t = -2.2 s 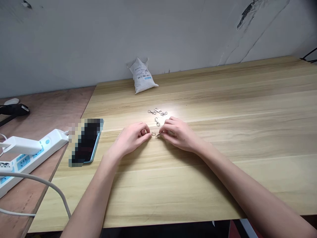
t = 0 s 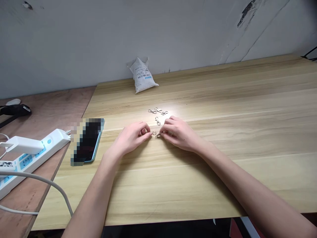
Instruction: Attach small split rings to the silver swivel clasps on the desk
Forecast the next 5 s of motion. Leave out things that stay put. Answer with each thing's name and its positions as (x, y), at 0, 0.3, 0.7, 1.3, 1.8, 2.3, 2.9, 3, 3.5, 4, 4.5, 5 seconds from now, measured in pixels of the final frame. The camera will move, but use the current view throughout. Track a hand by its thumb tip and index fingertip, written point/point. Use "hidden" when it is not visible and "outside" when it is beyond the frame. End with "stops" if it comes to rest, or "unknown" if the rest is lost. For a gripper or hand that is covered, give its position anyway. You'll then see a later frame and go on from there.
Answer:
silver swivel clasp: (158, 136) (158, 135) (158, 135) (158, 134) (159, 134) (166, 129) (163, 127) (163, 126) (163, 125) (164, 126) (165, 128) (165, 130)
left hand: (151, 134)/(149, 136) (147, 136)/(146, 134) (151, 133)/(151, 132) (156, 134)/(159, 130) (158, 133)/(160, 132) (160, 132)/(161, 131) (160, 129)/(160, 130) (160, 129)/(160, 129) (159, 129)/(161, 130) (160, 132)/(161, 133) stops
right hand: (163, 133)/(161, 135) (162, 133)/(162, 135) (162, 133)/(161, 135) (163, 132)/(161, 134) (163, 132)/(162, 133) (169, 127)/(169, 130) (167, 125)/(164, 128) (166, 125)/(164, 127) (166, 124)/(164, 126) (167, 124)/(165, 125) (167, 125)/(164, 126) (166, 129)/(163, 130)

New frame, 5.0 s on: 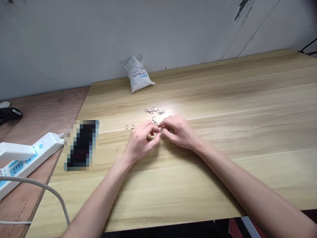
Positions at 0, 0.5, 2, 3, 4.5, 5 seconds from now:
left hand: (159, 134)/(160, 135) (158, 133)/(158, 133) (157, 131)/(157, 132) (157, 128)/(158, 126) (139, 125)/(136, 114) (147, 130)/(145, 116)
right hand: (163, 129)/(160, 131) (163, 131)/(161, 134) (159, 130)/(160, 136) (160, 129)/(156, 133) (165, 121)/(161, 112) (170, 111)/(163, 105)

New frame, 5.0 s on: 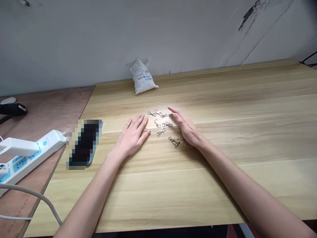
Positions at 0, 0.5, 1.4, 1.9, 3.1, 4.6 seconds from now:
silver swivel clasp: (161, 132) (161, 132) (168, 124) stops
silver swivel clasp: (172, 140) (172, 140) (172, 140) (171, 143) hidden (159, 130)
small split ring: (146, 130) (149, 135) (149, 135) (152, 136) hidden (157, 131)
left hand: (149, 131)/(148, 118) (149, 144)/(150, 128) (146, 142)/(149, 133) (147, 137)/(151, 138) (150, 133)/(151, 136) (158, 132)/(155, 136)
right hand: (173, 115)/(166, 108) (177, 148)/(176, 128) (175, 134)/(170, 126) (174, 142)/(173, 144) (175, 138)/(174, 147) (158, 132)/(160, 138)

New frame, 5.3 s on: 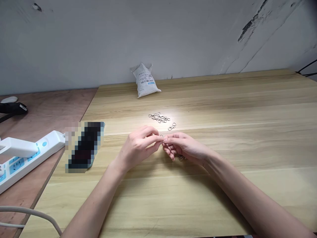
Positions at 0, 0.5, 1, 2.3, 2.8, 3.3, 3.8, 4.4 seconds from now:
silver swivel clasp: (164, 140) (163, 133) (164, 134) (165, 136) (166, 132) (167, 131) (167, 131) (167, 136)
left hand: (159, 141)/(165, 141) (159, 134)/(158, 137) (161, 135)/(160, 137) (161, 138)/(160, 141) (162, 139)/(162, 136) (162, 137)/(164, 136) (161, 137)/(163, 138) (155, 138)/(157, 139)
right hand: (162, 139)/(165, 149) (161, 137)/(162, 140) (161, 135)/(164, 141) (161, 139)/(161, 145) (164, 133)/(172, 145) (163, 133)/(169, 144) (163, 132)/(167, 143) (167, 131)/(161, 130)

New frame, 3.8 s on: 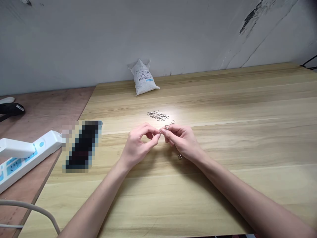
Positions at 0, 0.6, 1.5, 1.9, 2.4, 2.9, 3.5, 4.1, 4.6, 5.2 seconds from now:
silver swivel clasp: (165, 129) (166, 134) (165, 138) (163, 137) (162, 130) (162, 134) stops
left hand: (159, 135)/(161, 136) (154, 136)/(156, 137) (165, 142)/(164, 144) (161, 143)/(161, 144) (155, 137)/(157, 139) (156, 136)/(157, 138) (155, 134)/(156, 137) (155, 134)/(157, 138) (154, 137)/(155, 139) (155, 135)/(157, 135)
right hand: (161, 131)/(165, 141) (165, 129)/(160, 128) (164, 136)/(158, 123) (163, 134)/(161, 130) (166, 130)/(164, 135) (165, 133)/(168, 141) (165, 133)/(167, 141) (165, 133)/(168, 141) (163, 137)/(165, 143) (163, 137)/(165, 142)

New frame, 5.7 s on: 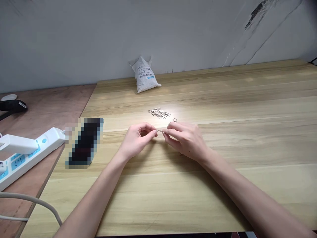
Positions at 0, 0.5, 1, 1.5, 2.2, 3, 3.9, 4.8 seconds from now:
left hand: (158, 132)/(158, 133) (158, 127)/(156, 128) (159, 129)/(157, 129) (160, 134)/(162, 133) (156, 126)/(156, 128) (156, 128)/(157, 129) (157, 133)/(159, 133) (156, 131)/(157, 131)
right hand: (166, 133)/(162, 135) (165, 133)/(161, 134) (161, 135)/(160, 131) (165, 132)/(160, 131) (165, 133)/(159, 133) (165, 132)/(161, 135) (164, 132)/(161, 132) (166, 126)/(165, 128)

